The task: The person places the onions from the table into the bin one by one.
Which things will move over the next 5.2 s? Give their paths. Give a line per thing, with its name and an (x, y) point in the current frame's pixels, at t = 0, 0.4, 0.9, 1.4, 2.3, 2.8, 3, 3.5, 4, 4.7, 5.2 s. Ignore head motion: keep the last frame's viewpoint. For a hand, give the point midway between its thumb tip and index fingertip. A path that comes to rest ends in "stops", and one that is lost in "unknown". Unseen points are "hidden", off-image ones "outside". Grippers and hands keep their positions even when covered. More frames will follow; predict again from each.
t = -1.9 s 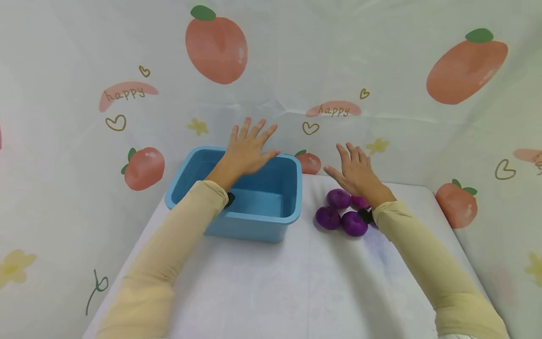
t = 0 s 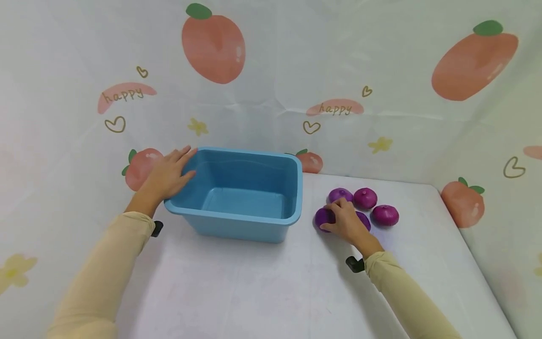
dark purple onion: (325, 218) (322, 220) (320, 222) (322, 210) (314, 165) (273, 152) (256, 152) (231, 160) (214, 162) (213, 176) (212, 178)
right hand: (321, 218) (315, 221) (314, 225) (316, 210) (307, 162) (266, 149) (249, 150) (222, 159) (207, 161) (207, 176) (206, 177)

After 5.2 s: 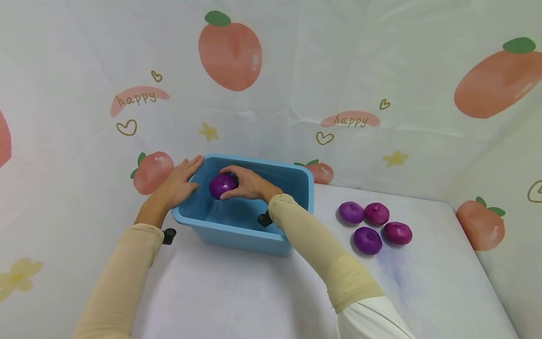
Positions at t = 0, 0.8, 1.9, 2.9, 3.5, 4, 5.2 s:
dark purple onion: (223, 186) (232, 209) stops
light purple onion: (351, 213) (351, 213) (351, 213) (351, 213) (346, 216) (344, 214) (314, 158)
right hand: (216, 185) (217, 185) (314, 161) (345, 203) (343, 213) (341, 213) (308, 155)

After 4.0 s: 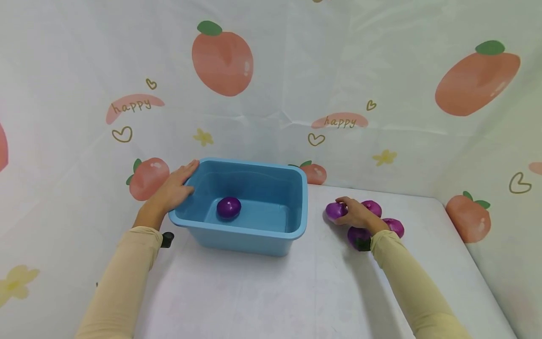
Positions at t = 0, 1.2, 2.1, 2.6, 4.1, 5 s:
light purple onion: (337, 212) (305, 157) (249, 167) (239, 172) (246, 196) (253, 208)
right hand: (334, 211) (300, 155) (242, 165) (231, 170) (240, 196) (236, 194)

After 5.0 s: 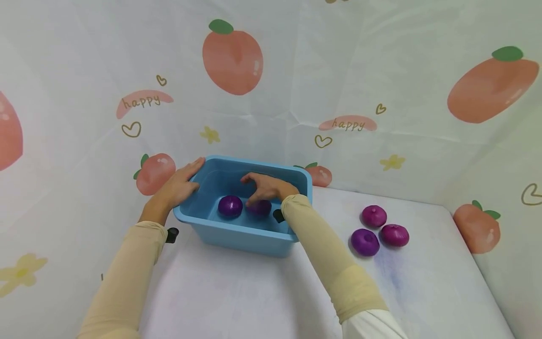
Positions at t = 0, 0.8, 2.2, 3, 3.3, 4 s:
dark purple onion: (365, 242) (365, 242) (365, 242) (364, 241) (363, 237) (353, 201)
right hand: (240, 193) (277, 167) (355, 229) (356, 238) (357, 233) (346, 196)

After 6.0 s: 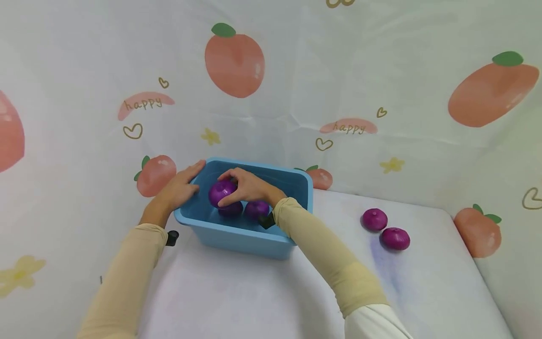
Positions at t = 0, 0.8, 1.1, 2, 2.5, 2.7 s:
dark purple onion: (224, 193) (221, 207) (220, 208) (232, 222) stops
right hand: (215, 191) (213, 206) (213, 206) (214, 200) (236, 181) (256, 172)

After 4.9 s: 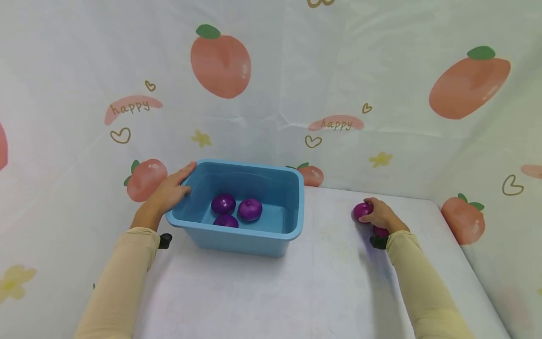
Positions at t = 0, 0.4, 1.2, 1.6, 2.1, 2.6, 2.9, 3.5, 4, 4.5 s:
magenta onion: (363, 213) (363, 210) (349, 175) (316, 167) (275, 160) (243, 171) (233, 177) (232, 188) (233, 188) (241, 207)
right hand: (362, 211) (362, 208) (346, 172) (315, 163) (271, 154) (236, 167) (226, 174) (225, 186) stops

